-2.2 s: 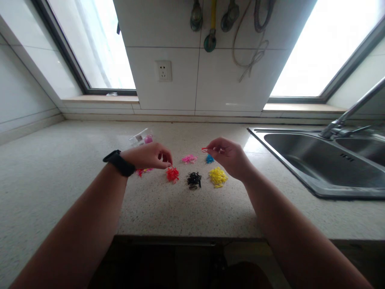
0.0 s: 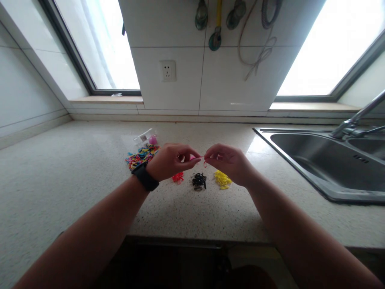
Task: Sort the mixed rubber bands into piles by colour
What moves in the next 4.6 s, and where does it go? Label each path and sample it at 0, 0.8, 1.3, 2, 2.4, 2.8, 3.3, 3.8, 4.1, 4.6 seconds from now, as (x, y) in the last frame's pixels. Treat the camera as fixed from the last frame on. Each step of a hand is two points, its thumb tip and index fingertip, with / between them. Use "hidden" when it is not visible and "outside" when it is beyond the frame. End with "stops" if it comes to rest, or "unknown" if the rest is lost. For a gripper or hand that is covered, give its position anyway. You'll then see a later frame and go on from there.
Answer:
red rubber band: (202, 157) (200, 155) (198, 163) (198, 164) (199, 160) (202, 161) (203, 165) (203, 165) (203, 166) (189, 169)
red rubber band: (205, 163) (214, 155) (221, 157) (222, 158) (218, 154) (211, 159) (209, 159) (207, 161) stops
left hand: (200, 162)/(199, 159) (196, 159)/(196, 156) (195, 161)/(196, 158) (196, 163)/(199, 160) (197, 161)/(197, 160) (198, 164)/(197, 165) (199, 168)/(196, 167) (199, 169)/(196, 168) (199, 169)/(196, 168) (187, 171)/(184, 170)
right hand: (205, 161)/(206, 160) (214, 153)/(216, 150) (221, 151)/(224, 148) (220, 158)/(222, 154) (217, 158)/(219, 155) (212, 160)/(215, 157) (210, 162)/(215, 158) (208, 162)/(213, 159) stops

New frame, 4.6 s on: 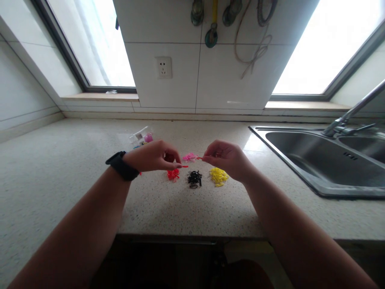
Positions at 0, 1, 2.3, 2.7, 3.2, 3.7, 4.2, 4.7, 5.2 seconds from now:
red rubber band: (185, 166) (173, 170) hidden hidden hidden hidden hidden hidden hidden
left hand: (182, 168)/(180, 168) (170, 171)/(162, 171) (157, 143)/(151, 147) (148, 142)/(147, 143) (138, 141)/(137, 141) (141, 152)/(142, 150) (139, 155)/(143, 152) (145, 147)/(145, 146) (158, 137)/(157, 136)
right hand: (202, 159)/(206, 157) (199, 162)/(203, 161) (199, 154)/(200, 154) (218, 143)/(219, 144) (218, 144)/(218, 146) (217, 145)/(217, 147) (215, 147)/(216, 149) (214, 148)/(214, 150) (209, 150)/(209, 152)

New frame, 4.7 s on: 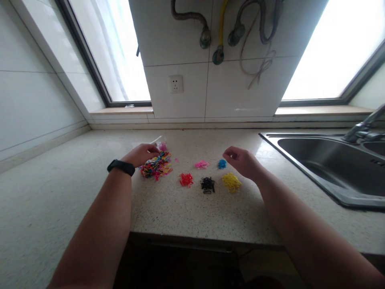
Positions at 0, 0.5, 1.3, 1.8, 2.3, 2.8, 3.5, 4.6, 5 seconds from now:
black rubber band: hidden (174, 147) (204, 157) (204, 158) (207, 157) (211, 163) stops
blue rubber band: hidden (174, 143) (204, 152) (205, 155) (200, 151) (196, 149) stops
left hand: (160, 155)/(160, 154) (173, 146)/(172, 145) (201, 156)/(200, 155) (202, 158)/(201, 157) (197, 154)/(197, 153) (193, 152)/(193, 151) (194, 155)/(193, 154) stops
right hand: (224, 156)/(225, 158) (219, 158)/(220, 160) (206, 161)/(206, 159) (207, 161)/(207, 161) (210, 160)/(211, 159) (212, 163)/(216, 162) (215, 162)/(214, 159) (215, 161)/(212, 159) (215, 160)/(211, 159)

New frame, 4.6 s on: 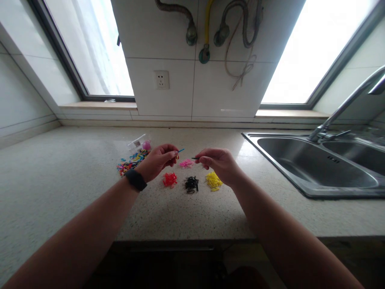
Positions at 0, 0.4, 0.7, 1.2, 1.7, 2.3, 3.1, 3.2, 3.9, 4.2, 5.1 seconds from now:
black rubber band: (194, 158) (195, 160) (192, 163) (189, 180) hidden hidden hidden hidden hidden hidden hidden
blue rubber band: (181, 150) (181, 151) (181, 150) (183, 152) (188, 161) (192, 157) (194, 157) (195, 157) (197, 154) (196, 153) (208, 162)
left hand: (178, 154)/(178, 153) (178, 154)/(178, 153) (178, 154)/(177, 153) (179, 156)/(179, 155) (185, 165)/(185, 163) (186, 168)/(186, 165) stops
right hand: (198, 159)/(195, 158) (199, 159)/(195, 158) (195, 164)/(192, 162) (192, 179)/(190, 178) (191, 166)/(191, 164) (196, 159)/(195, 158) (198, 158)/(197, 157) (199, 158)/(197, 156) (199, 158)/(198, 158) (199, 158)/(199, 159) (210, 161)/(212, 162)

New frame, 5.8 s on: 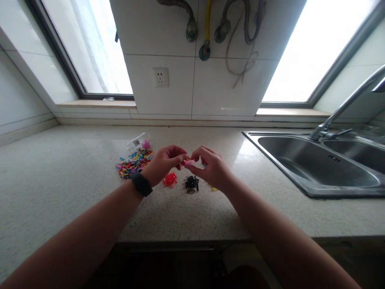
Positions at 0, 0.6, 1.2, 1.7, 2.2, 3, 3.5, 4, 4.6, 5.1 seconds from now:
yellow rubber band: (186, 158) (188, 156) (195, 151) (199, 153) (205, 151) (203, 150) (202, 150) (209, 159) (223, 183) hidden
right hand: (187, 166)/(192, 162) (195, 159)/(195, 160) (200, 155)/(200, 156) (203, 152)/(203, 152) (206, 150)/(206, 151) (208, 148)/(209, 152) (208, 148)/(209, 153) (211, 156)/(212, 160) (225, 181)/(227, 183) (222, 172)/(227, 175)

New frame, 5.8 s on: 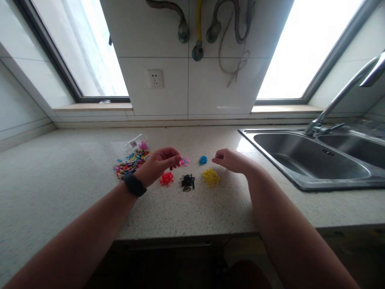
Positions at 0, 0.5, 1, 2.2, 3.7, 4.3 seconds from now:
blue rubber band: (183, 160) (201, 157) (205, 160) (209, 162) stops
left hand: (182, 158)/(180, 161) (202, 157)/(199, 159) (207, 158)/(204, 158) (138, 149)/(140, 151) (133, 170)/(135, 168) (136, 158)/(137, 159)
right hand: (213, 160)/(218, 164) (212, 151)/(216, 156) stops

